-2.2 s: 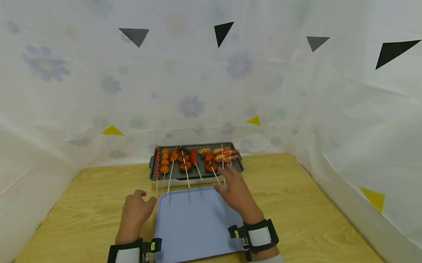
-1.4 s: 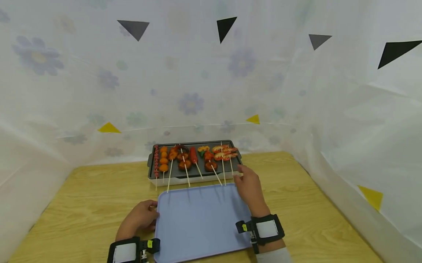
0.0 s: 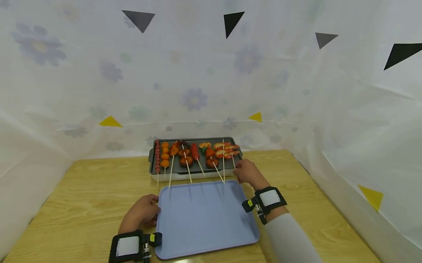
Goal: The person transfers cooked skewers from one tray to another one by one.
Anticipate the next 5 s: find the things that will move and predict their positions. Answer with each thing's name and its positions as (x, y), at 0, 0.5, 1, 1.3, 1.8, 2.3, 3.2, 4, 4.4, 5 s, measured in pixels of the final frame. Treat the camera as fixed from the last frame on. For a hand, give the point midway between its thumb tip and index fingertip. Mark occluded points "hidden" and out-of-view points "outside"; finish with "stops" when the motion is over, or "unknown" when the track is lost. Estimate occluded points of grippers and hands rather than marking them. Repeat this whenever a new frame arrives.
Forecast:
orange shrimp skewer: (233, 153) (237, 152) (239, 153) (238, 156) (240, 172) (240, 188) (238, 197) stops
right hand: (237, 172) (241, 171) (244, 174) (247, 179) (250, 196) (252, 215) (250, 224) (236, 200) (236, 192) (234, 169)

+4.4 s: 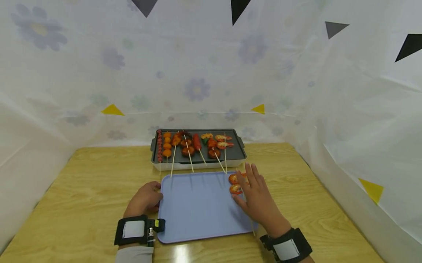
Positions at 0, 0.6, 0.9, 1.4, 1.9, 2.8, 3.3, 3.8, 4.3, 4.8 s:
right hand: (237, 184) (236, 161) (233, 157) (229, 158) (228, 160) (235, 166) (234, 169) (234, 170) (234, 171) (236, 167)

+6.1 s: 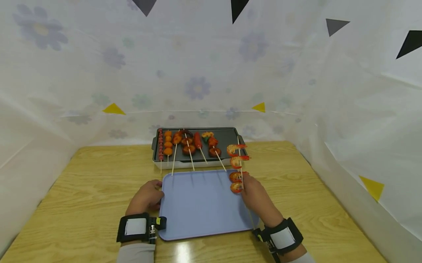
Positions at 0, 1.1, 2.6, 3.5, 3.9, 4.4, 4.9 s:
pale orange shrimp skewer: (238, 161) (235, 185) (227, 184) stops
right hand: (245, 183) (246, 210) unknown

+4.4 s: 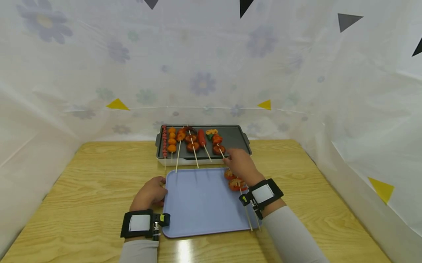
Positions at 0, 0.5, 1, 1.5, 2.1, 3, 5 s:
mixed vegetable skewer: (218, 141) (218, 141) (219, 140) (220, 139) (221, 139) hidden (227, 184)
right hand: (226, 158) (225, 160) (223, 164) stops

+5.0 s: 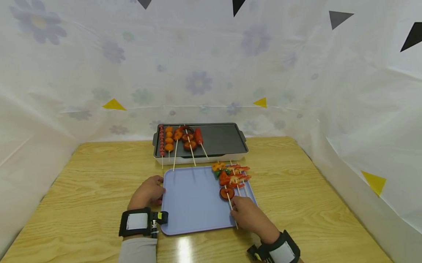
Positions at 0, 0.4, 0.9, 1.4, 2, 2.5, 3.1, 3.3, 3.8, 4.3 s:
right hand: (233, 211) (231, 204) (221, 194) (220, 184) (214, 154) (209, 155) (207, 154) (207, 155) (209, 156) (212, 160)

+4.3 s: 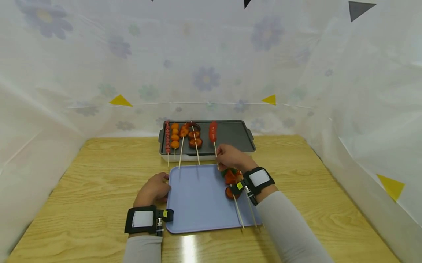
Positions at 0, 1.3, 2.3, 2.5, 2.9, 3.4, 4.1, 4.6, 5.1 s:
red sausage skewer: (213, 137) (220, 166) (215, 182) stops
right hand: (218, 159) (226, 192) (226, 202) (225, 203) (224, 201) (246, 173) (258, 184) stops

